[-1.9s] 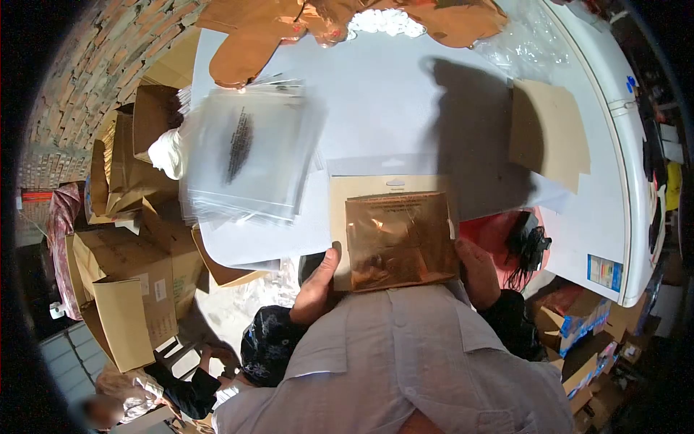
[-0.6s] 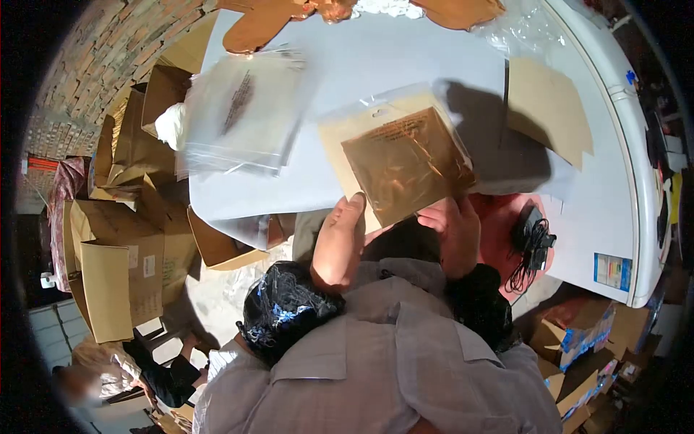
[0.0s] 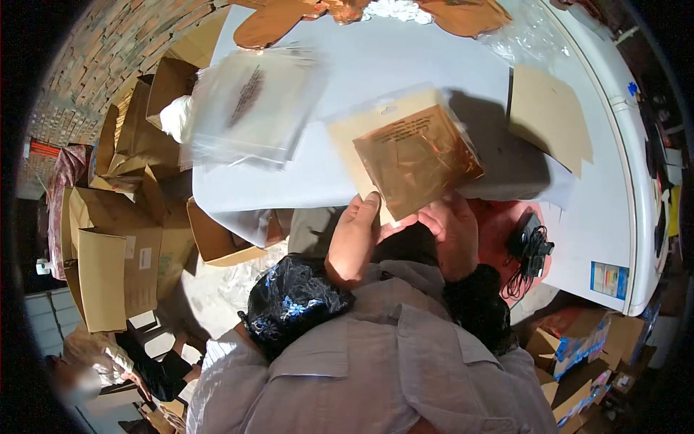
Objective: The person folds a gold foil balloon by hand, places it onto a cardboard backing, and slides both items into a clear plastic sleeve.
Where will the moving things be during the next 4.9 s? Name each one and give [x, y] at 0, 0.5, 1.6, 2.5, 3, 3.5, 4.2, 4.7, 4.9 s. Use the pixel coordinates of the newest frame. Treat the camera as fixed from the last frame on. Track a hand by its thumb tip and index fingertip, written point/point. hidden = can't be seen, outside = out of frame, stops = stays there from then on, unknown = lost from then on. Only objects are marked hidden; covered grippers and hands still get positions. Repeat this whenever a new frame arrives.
clear plastic sleeve with gold foil balloon and cardboard backing: [406, 153] [414, 163] [404, 171] [416, 174] [410, 174] stops
left hand: [376, 191]/[394, 185] [338, 120]/[341, 106] [395, 89]/[396, 103] [378, 134]/[379, 128] [375, 134]/[381, 139] [383, 118]/[384, 122] [382, 110]/[385, 118] [368, 143]/[364, 151] [362, 157]/[354, 163]
right hand: [434, 203]/[433, 190] [445, 205]/[441, 194] [451, 212]/[439, 205] [451, 223]/[448, 205] [450, 205]/[442, 194] [450, 208]/[444, 192] [450, 206]/[441, 199] stops

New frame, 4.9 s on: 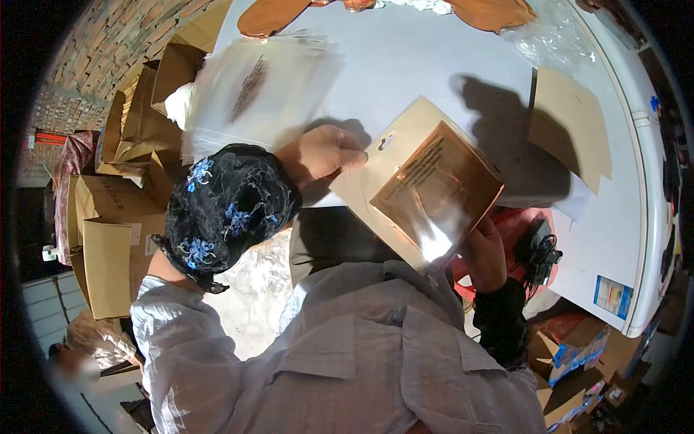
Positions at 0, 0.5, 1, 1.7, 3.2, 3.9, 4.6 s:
clear plastic sleeve with gold foil balloon and cardboard backing: [420, 181] [419, 185] [424, 175] [415, 150] [430, 120] [421, 112] [418, 108]
left hand: [370, 159]/[361, 164] [370, 159]/[360, 167] [402, 101]/[405, 105] [398, 236]/[368, 179] [403, 176]/[410, 151] [402, 176]/[421, 137] [408, 169]/[414, 154]
right hand: [463, 219]/[453, 206] [461, 224]/[449, 214] [460, 213]/[454, 200] [445, 199]/[433, 190] [480, 181]/[490, 177] [476, 175]/[478, 160] [468, 175]/[468, 160]

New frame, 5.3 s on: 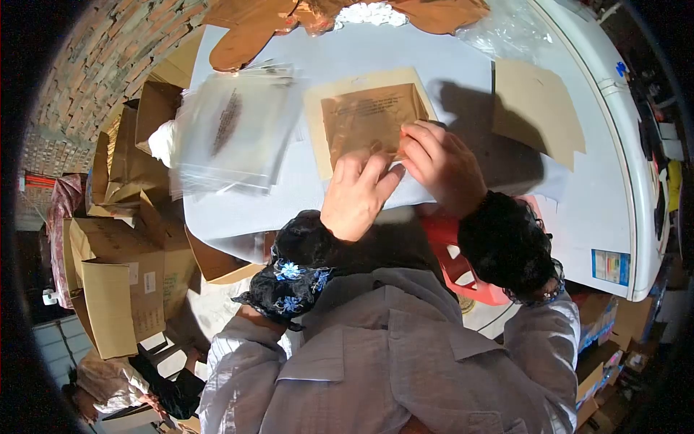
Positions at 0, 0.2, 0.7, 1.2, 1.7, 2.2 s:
right hand: [409, 161]/[407, 143] [407, 162]/[407, 148] [407, 169]/[403, 153] [411, 181]/[402, 164] [402, 191]/[400, 161] [400, 189]/[398, 154]

